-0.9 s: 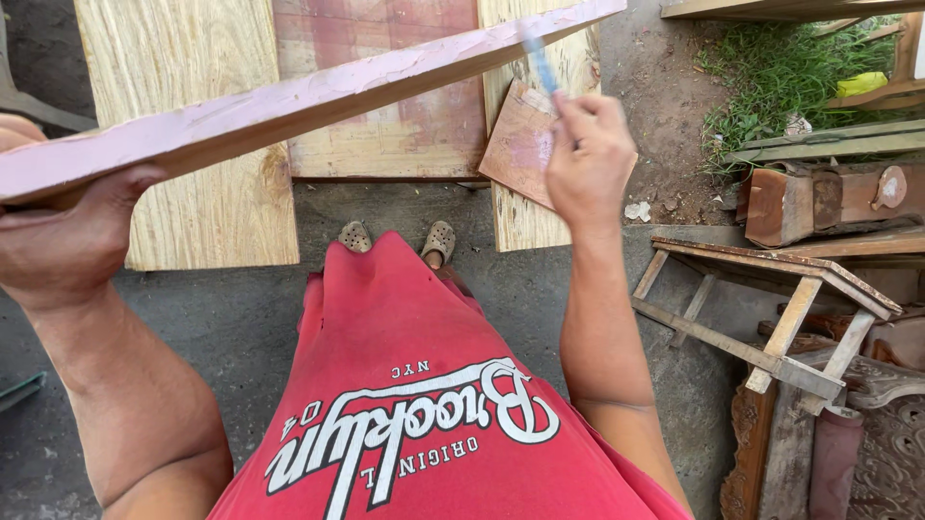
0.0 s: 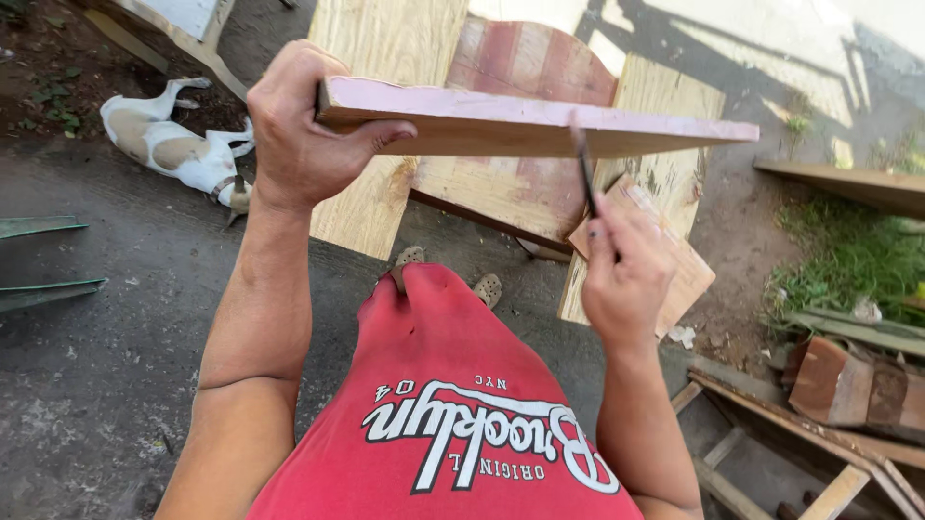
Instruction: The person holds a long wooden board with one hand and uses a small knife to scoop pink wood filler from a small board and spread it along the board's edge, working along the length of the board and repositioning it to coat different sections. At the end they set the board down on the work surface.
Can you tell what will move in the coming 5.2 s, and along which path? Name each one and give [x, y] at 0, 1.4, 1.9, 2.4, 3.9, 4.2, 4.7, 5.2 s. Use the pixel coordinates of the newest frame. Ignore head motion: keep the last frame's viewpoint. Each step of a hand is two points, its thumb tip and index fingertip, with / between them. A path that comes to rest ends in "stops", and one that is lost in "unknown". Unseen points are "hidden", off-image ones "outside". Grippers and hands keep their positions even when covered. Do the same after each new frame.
long wooden board with pink-coated edge: [535, 127] hidden hidden [493, 159] [529, 295] [498, 258] [516, 110] [514, 174]
small metal knife: [584, 170] [679, 296] [674, 281] [692, 296] stops
right hand: [604, 223]/[605, 198] [655, 320]/[655, 307] [650, 302]/[654, 297] [663, 231]/[680, 211] [727, 173]/[682, 154] [683, 99]/[654, 78] [582, 237]/[563, 217] [625, 302]/[614, 280]

